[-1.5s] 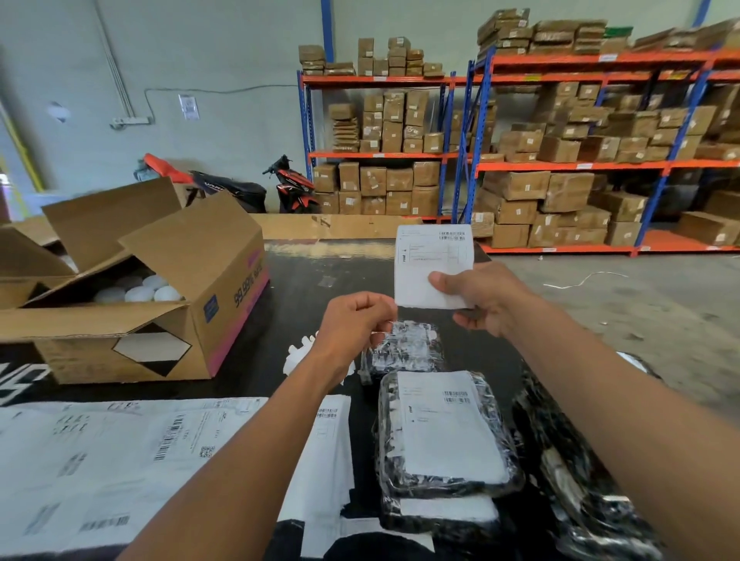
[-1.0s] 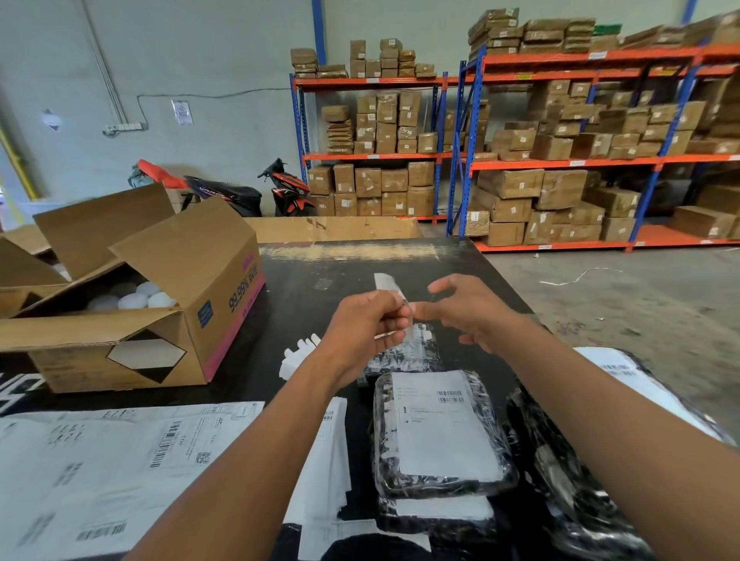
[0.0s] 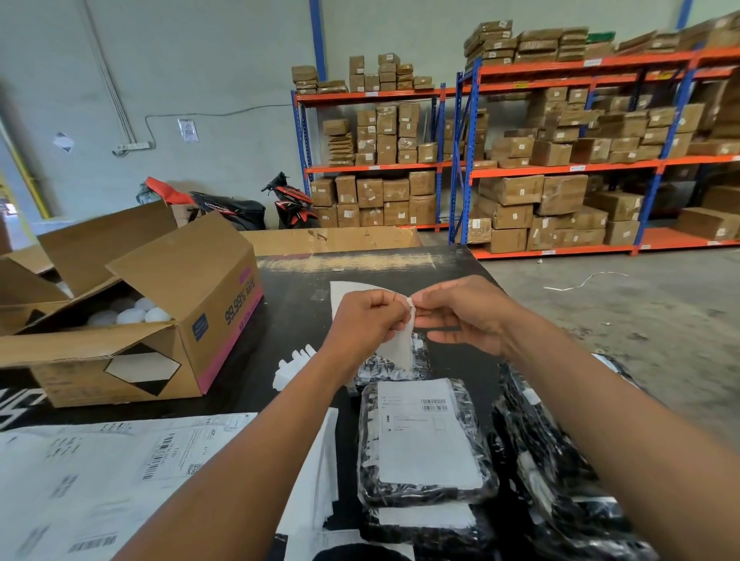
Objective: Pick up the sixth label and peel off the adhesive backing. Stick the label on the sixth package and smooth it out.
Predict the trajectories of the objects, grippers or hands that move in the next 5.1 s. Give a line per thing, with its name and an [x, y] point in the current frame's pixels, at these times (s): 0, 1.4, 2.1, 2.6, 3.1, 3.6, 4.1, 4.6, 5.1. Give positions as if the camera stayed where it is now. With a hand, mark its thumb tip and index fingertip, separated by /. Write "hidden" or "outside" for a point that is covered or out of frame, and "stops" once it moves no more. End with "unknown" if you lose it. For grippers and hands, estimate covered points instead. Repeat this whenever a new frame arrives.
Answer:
white shipping label: [387, 320] [363, 289] [378, 280] [345, 297] [359, 285] [374, 297] [386, 329] [389, 346] [388, 348]
white label backing paper: hidden [304, 300] [308, 359] [299, 360] stops
left hand: [403, 308]/[412, 314] [267, 309]/[256, 309] [278, 352]/[269, 355] [315, 308]/[318, 316] [348, 290]/[351, 273] [365, 297]/[366, 280] [366, 331]/[364, 327] [369, 341]/[356, 330] [367, 346]/[356, 334]
right hand: [413, 303]/[408, 304] [407, 275]/[400, 277] [393, 271]/[389, 275] [379, 280]/[375, 293] [371, 307]/[360, 311] [390, 296]/[396, 301] [402, 334]/[407, 335] [405, 348]/[411, 348] [404, 350]/[412, 350]

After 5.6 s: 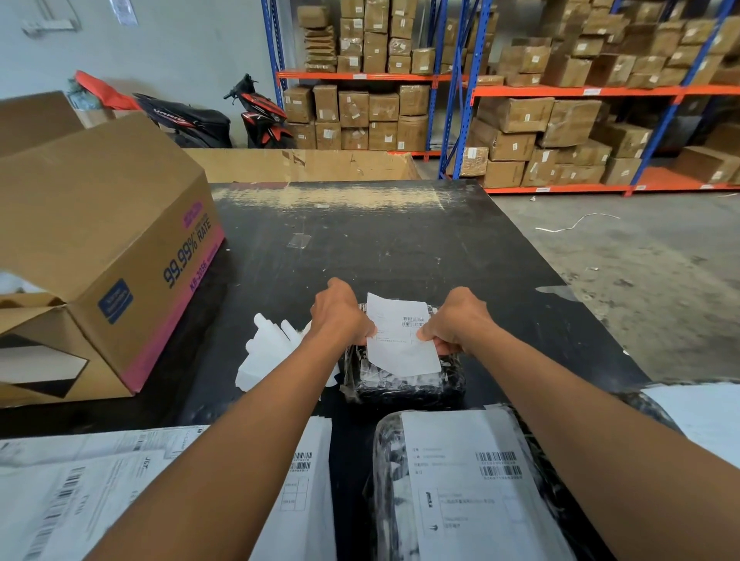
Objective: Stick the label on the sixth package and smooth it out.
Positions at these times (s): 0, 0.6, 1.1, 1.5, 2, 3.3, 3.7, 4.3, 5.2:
left hand: [374, 333]/[341, 300] [374, 331]/[349, 329] [390, 327]/[385, 304] [389, 330]/[381, 303] [388, 329]/[380, 300] [386, 326]/[378, 302] [385, 326]/[377, 301] [383, 326]/[373, 301] [375, 406]/[387, 359]
right hand: [421, 335]/[434, 332] [419, 334]/[449, 335] [429, 334]/[450, 334] [436, 334]/[408, 303] [446, 318]/[431, 298] [485, 366]/[443, 368] [493, 363]/[448, 368] [421, 329]/[418, 293] [408, 344]/[409, 313]

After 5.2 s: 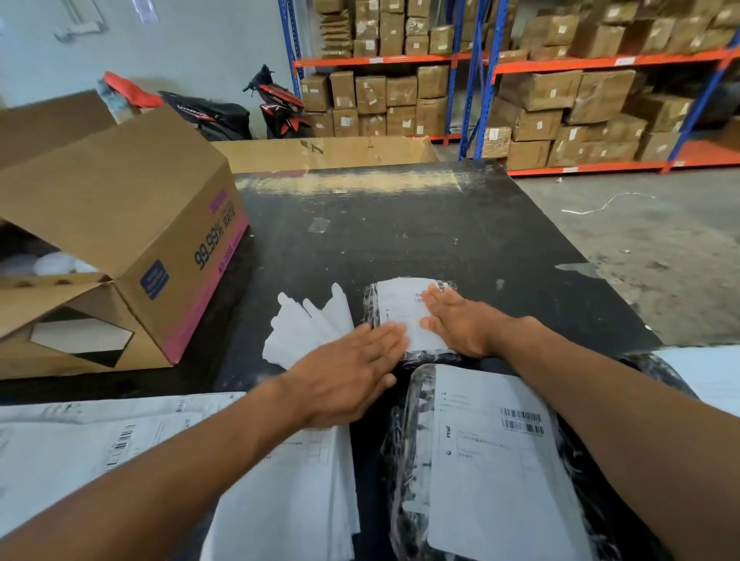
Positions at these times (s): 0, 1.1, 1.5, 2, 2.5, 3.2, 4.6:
white shipping label: [407, 315] [407, 315] [407, 315] [407, 310] [412, 309] [409, 229] [570, 514]
black plastic-wrapped package: [408, 323] [408, 323] [408, 323] [408, 322] [411, 320] [414, 243] [561, 522]
left hand: [391, 373]/[403, 331] [388, 292]/[395, 270] [393, 289]/[400, 270] [387, 297]/[372, 298] [396, 303]/[375, 309] [394, 234]/[366, 223] [469, 406]/[453, 373]
right hand: [424, 319]/[425, 290] [424, 320]/[422, 292] [425, 320]/[423, 291] [426, 320]/[422, 291] [422, 316]/[430, 312] [419, 235]/[461, 209] [542, 394]/[578, 352]

